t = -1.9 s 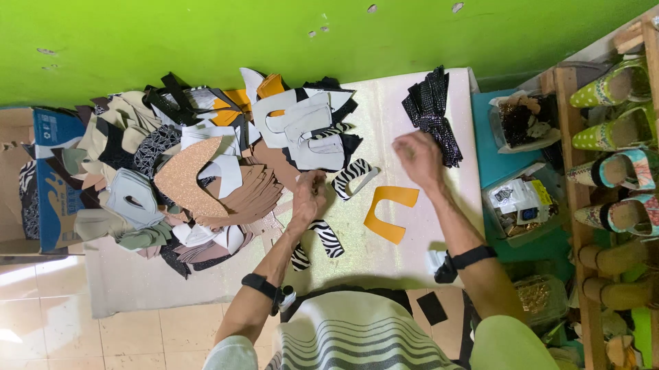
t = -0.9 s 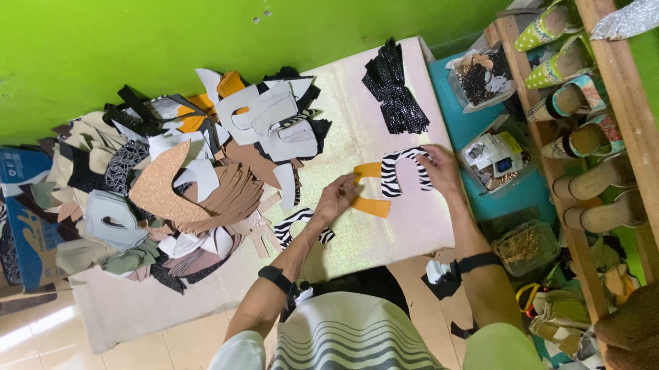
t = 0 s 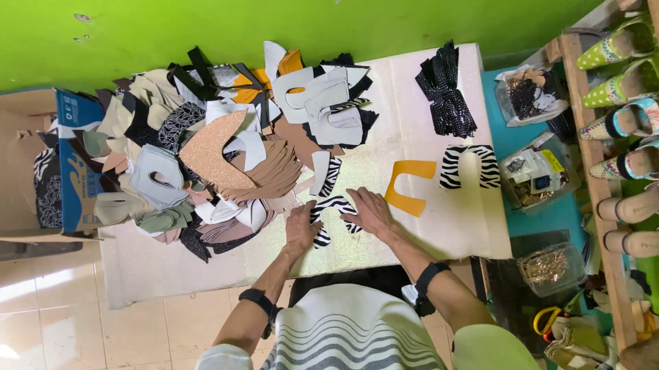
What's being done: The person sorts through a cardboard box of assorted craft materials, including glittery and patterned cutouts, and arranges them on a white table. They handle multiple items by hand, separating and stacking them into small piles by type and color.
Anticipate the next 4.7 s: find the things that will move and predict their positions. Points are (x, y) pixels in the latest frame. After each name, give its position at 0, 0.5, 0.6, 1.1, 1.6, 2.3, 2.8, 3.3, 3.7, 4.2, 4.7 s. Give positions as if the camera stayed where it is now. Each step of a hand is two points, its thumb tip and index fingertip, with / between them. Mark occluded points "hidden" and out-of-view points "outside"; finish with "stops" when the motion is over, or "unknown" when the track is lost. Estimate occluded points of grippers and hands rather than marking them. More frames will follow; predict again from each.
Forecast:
orange U-shaped cutout: (406, 185) (406, 185) (406, 185) (406, 185) (418, 183) (393, 215) stops
zebra-print cutout: (334, 213) (342, 216) (359, 201) (474, 167) (486, 161) (479, 160) (479, 160) hidden hidden hidden hidden
zebra-print cutout: (325, 174) (325, 174) (325, 174) (325, 174) (325, 174) (330, 173) (414, 163) (468, 163) (475, 159) stops
left hand: (320, 225)/(314, 202) (336, 222)/(331, 206) (351, 212)/(348, 197) (462, 158)/(459, 155) (422, 182)/(414, 169) (327, 190)/(323, 172) (411, 165)/(412, 144) (480, 153)/(478, 136) (489, 160)/(486, 132) (381, 139)/(377, 132) (287, 110)/(270, 100)
right hand: (344, 217)/(348, 189) (359, 210)/(362, 203) (380, 196)/(381, 194) (507, 162)/(510, 158) (480, 158)/(482, 150) (384, 183)/(383, 170) (450, 150)/(452, 143) (515, 153)/(527, 150) (504, 161)/(523, 146) (413, 151)/(414, 140) (320, 139)/(328, 97)

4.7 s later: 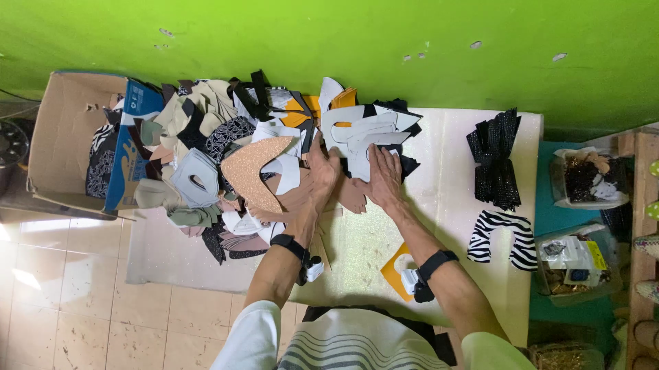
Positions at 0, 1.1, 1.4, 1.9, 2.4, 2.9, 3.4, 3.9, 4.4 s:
stack of white-backed zebra cutouts: (362, 139) (368, 222) (366, 227) (365, 229) (362, 229) (351, 231) (358, 243) (381, 235) (398, 235)
left hand: (331, 149)/(317, 134) (363, 204)/(352, 202) (344, 216)/(343, 198) (352, 230)/(346, 213) (351, 235)/(349, 202) (338, 241)/(321, 231) (345, 245)/(335, 228) (382, 214)/(393, 209) (414, 233)/(435, 215)
right hand: (355, 182)/(373, 146) (397, 192)/(411, 176) (382, 222)/(394, 214) (377, 230)/(383, 221) (370, 230)/(379, 217) (348, 229)/(354, 203) (353, 241)/(355, 226) (406, 230)/(412, 209) (452, 228)/(446, 217)

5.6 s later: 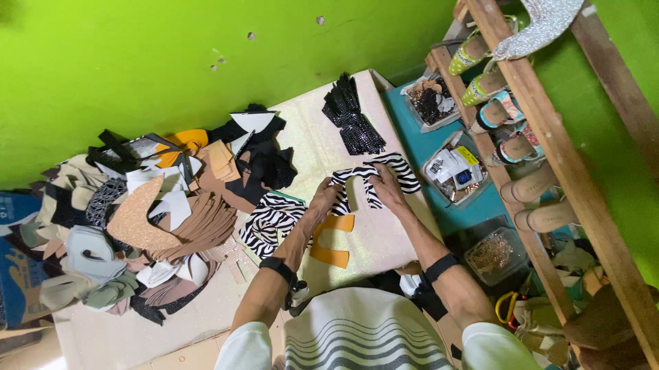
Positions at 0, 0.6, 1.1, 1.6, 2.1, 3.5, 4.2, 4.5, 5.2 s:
stack of white-backed zebra cutouts: (272, 223) (272, 223) (264, 229) (250, 235) (268, 227) (281, 221) (278, 216) (278, 216) (274, 220)
zebra-print cutout: (354, 183) (379, 175) (388, 174) (388, 174) (388, 174) (388, 174) (388, 174) hidden hidden
zebra-print cutout: hidden hidden hidden hidden hidden hidden (360, 200) (377, 174) (390, 170)
left hand: (340, 186)/(334, 179) (378, 182)/(363, 176) (294, 211)/(293, 206) (240, 252)/(214, 240) (244, 244)/(235, 234) (264, 221)/(261, 210) (355, 194)/(353, 182) (372, 172)/(364, 158) (297, 201)/(291, 192)
right hand: (372, 176)/(375, 165) (388, 185)/(406, 162) (318, 197)/(323, 188) (243, 232)/(244, 213) (285, 235)/(290, 229) (285, 221)/(289, 192) (371, 190)/(377, 175) (387, 168)/(400, 142) (341, 178)/(345, 165)

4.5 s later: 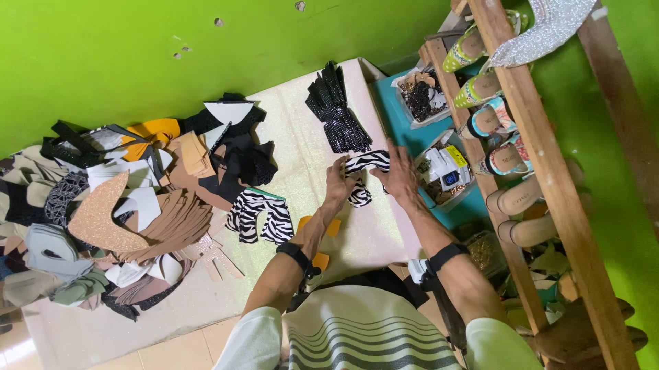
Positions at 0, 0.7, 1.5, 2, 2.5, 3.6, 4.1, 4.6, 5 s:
stack of white-backed zebra cutouts: (259, 215) (254, 220) (241, 223) (251, 223) (256, 213) (262, 217) (240, 228) (229, 231) (269, 204)
zebra-print cutout: (366, 171) (379, 166) (379, 166) (379, 166) (379, 166) hidden hidden hidden hidden
zebra-print cutout: hidden hidden hidden hidden (350, 184) (367, 175) stops
left hand: (358, 173)/(350, 157) (277, 204)/(270, 193) (222, 234)/(207, 218) (236, 221)/(220, 202) (322, 194)/(319, 178) (250, 219)/(235, 206) (224, 239)/(209, 220) (203, 220)/(224, 219) (248, 203)/(255, 191)
right hand: (374, 171)/(388, 144) (324, 182)/(328, 168) (234, 228)/(240, 209) (242, 217)/(251, 198) (363, 179)/(365, 163) (302, 198)/(307, 185) (240, 238)/(246, 213) (226, 224)/(225, 212) (270, 204)/(280, 172)

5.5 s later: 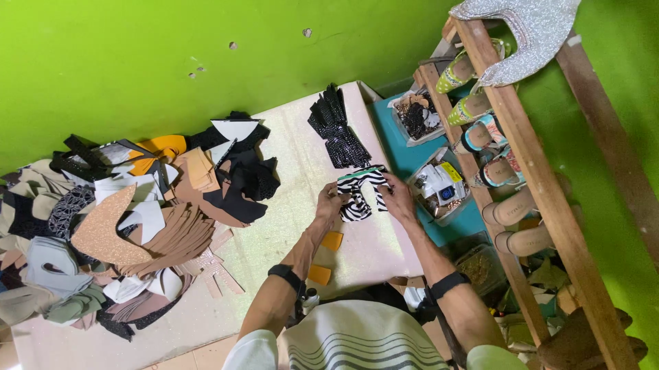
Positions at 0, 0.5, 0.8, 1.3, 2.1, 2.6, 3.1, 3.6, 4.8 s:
bunch of orange cutouts: (158, 152) (158, 152) (158, 152) (158, 152) (158, 152) (158, 152) (158, 159) (170, 166) (183, 174)
peach glitter cutout: (100, 231) (100, 231) (100, 231) (100, 231) (100, 231) (100, 231) (100, 231) (100, 231) (114, 244)
left hand: (348, 196)/(342, 184) (352, 196)/(343, 187) (356, 205)/(346, 193) (308, 219)/(293, 207) (211, 228)/(201, 215) (161, 204)/(153, 189) (141, 196)/(129, 184) (145, 197)/(137, 183) (82, 260)/(73, 238)
right hand: (381, 187)/(382, 175) (380, 197)/(392, 165) (377, 199)/(387, 166) (354, 205)/(359, 173) (196, 203)/(205, 193) (164, 157)/(172, 145) (147, 160)/(158, 146) (180, 165)/(178, 168) (107, 221)/(102, 192)

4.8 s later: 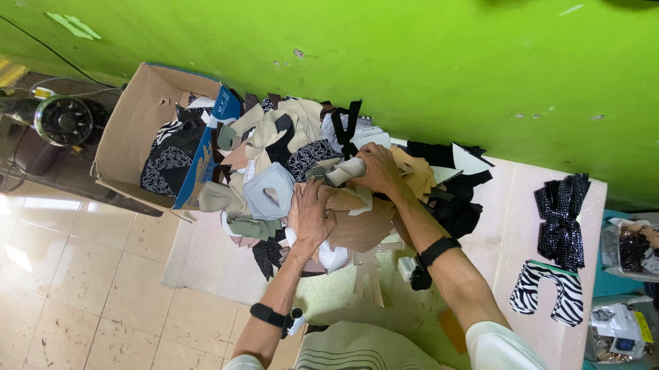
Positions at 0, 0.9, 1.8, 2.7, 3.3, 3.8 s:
peach glitter cutout: (319, 200) (310, 206) stops
bunch of white cutouts: (347, 172) (358, 151) (370, 147) stops
stack of gray cutouts: (320, 174) (320, 174) (424, 250) (461, 282) (479, 294) (418, 312)
left hand: (324, 213)/(332, 192) (358, 201)/(346, 179) (416, 234)/(429, 226) (464, 275)/(471, 270) (478, 312)/(482, 287) (418, 309)/(413, 294)
right hand: (349, 188)/(356, 160) (361, 171)/(368, 171) (426, 264)/(432, 250) (492, 289)/(495, 271) (491, 317)/(501, 281) (439, 302)/(434, 292)

